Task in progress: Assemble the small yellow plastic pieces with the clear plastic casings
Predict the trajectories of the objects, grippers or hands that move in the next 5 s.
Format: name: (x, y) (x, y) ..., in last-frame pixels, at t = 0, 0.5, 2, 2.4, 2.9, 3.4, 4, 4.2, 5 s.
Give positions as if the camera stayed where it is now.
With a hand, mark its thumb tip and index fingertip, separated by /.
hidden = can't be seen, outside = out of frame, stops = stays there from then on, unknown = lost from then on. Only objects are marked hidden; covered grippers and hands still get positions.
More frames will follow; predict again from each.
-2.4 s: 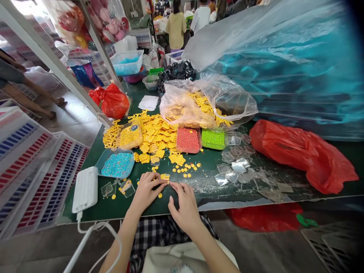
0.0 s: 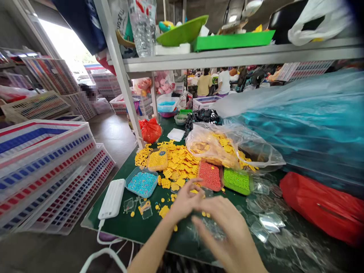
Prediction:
yellow plastic piece with ring handle: (181, 210) (181, 210) (182, 211) (182, 212) (182, 212) (181, 208) (189, 206) (205, 182) hidden
clear square plastic casing: (215, 207) (184, 203) (183, 209) (183, 208) (183, 209) (182, 206) (189, 205) (204, 181) hidden
left hand: (206, 192)/(206, 181) (188, 218)/(188, 202) (181, 216)/(184, 203) (181, 213)/(184, 203) (181, 213)/(184, 205) (180, 211)/(181, 201) (183, 211)/(183, 197) (177, 202)/(181, 198) (178, 204)/(180, 207)
right hand: (195, 205)/(194, 198) (185, 204)/(186, 201) (185, 213)/(185, 204) (185, 213)/(186, 205) (184, 214)/(186, 206) (179, 212)/(181, 202) (187, 201)/(187, 188) (203, 178)/(204, 170) (198, 150)/(196, 147)

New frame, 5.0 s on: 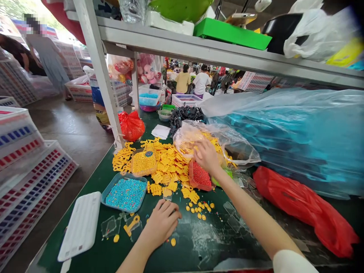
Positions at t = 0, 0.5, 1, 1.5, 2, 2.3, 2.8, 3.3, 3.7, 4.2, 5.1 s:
yellow plastic piece with ring handle: hidden hidden (189, 196) (177, 209) (187, 222) (186, 224) (190, 223) (190, 224) (188, 223) (186, 223) (184, 220)
left hand: (177, 215)/(180, 218) (179, 220)/(183, 224) (178, 211)/(180, 203) (179, 210)/(176, 210) (183, 223)/(184, 226) (181, 223)/(190, 226) (190, 223)/(188, 221) (192, 228)/(190, 223) (186, 219)/(187, 215) (186, 216)/(189, 214) (149, 164)/(146, 165)
right hand: (193, 151)/(191, 148) (181, 168)/(179, 167) (181, 192)/(180, 192) (190, 191)/(186, 188) (191, 187)/(187, 188) (191, 194)/(191, 196) (190, 224)/(189, 223) (188, 230)/(189, 218) (190, 227)/(188, 222) (190, 229)/(185, 222) (190, 228)/(183, 222)

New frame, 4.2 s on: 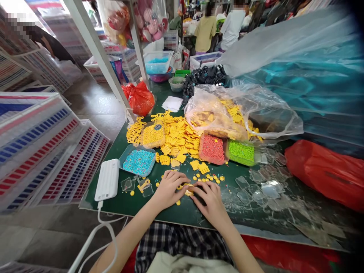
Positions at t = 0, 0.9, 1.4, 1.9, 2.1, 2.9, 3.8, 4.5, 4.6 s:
left hand: (188, 185)/(192, 183) (156, 137)/(154, 138) (167, 135)/(162, 137) (194, 184)/(195, 183) (193, 185)/(196, 182) (193, 174)/(192, 173) (202, 168)/(198, 169) (201, 164)/(200, 164) (200, 164)/(200, 164)
right hand: (192, 195)/(188, 189) (193, 194)/(186, 189) (193, 193)/(187, 190) (193, 192)/(190, 192) (193, 192)/(191, 192) (193, 192)/(190, 192) (193, 192)/(190, 192) (196, 190)/(191, 189) (203, 185)/(196, 181)

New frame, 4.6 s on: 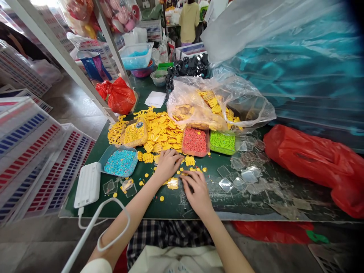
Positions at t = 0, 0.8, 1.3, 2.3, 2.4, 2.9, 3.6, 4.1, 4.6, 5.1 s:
ridged yellow plastic piece: (190, 161) (199, 165) stops
left hand: (182, 158)/(183, 158) (187, 159)/(189, 159) (196, 163)/(193, 166) (173, 178)/(172, 181) (173, 179)/(173, 181) (169, 178)/(170, 174) (199, 145)/(197, 144) (200, 142)/(196, 144) (172, 181)/(172, 181) (168, 176)/(172, 175)
right hand: (183, 179)/(178, 176) (198, 166)/(199, 160) (200, 166)/(202, 161) (180, 186)/(177, 180) (178, 190)/(176, 183) (178, 188)/(176, 184) (180, 187)/(177, 185) (181, 188)/(177, 187) (178, 195)/(174, 193) (178, 195)/(175, 195)

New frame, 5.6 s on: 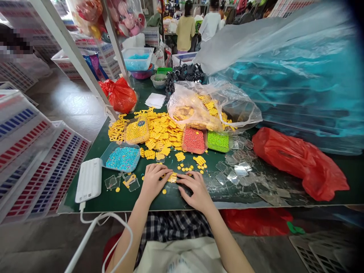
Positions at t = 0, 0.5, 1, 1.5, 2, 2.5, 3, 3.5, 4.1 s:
left hand: (171, 172)/(172, 172) (176, 167)/(178, 167) (203, 141)/(202, 137) (200, 148)/(196, 150) (169, 176)/(168, 178) (168, 175)/(168, 176) (173, 176)/(173, 177) stops
right hand: (180, 186)/(175, 183) (179, 187)/(173, 181) (181, 186)/(177, 178) (219, 158)/(212, 154) (217, 137)/(220, 132) (217, 137)/(219, 134) (186, 170)/(186, 171) (176, 178)/(175, 179) (175, 179)/(173, 177)

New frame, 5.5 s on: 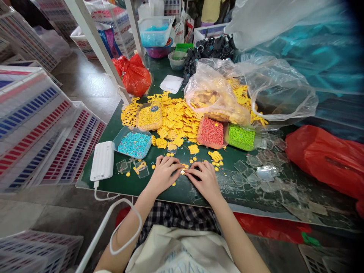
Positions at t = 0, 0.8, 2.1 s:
left hand: (182, 168)/(183, 168) (139, 142)/(138, 147) (186, 174)/(184, 173)
right hand: (186, 172)/(185, 172) (243, 131)/(243, 134) (190, 179)/(184, 174)

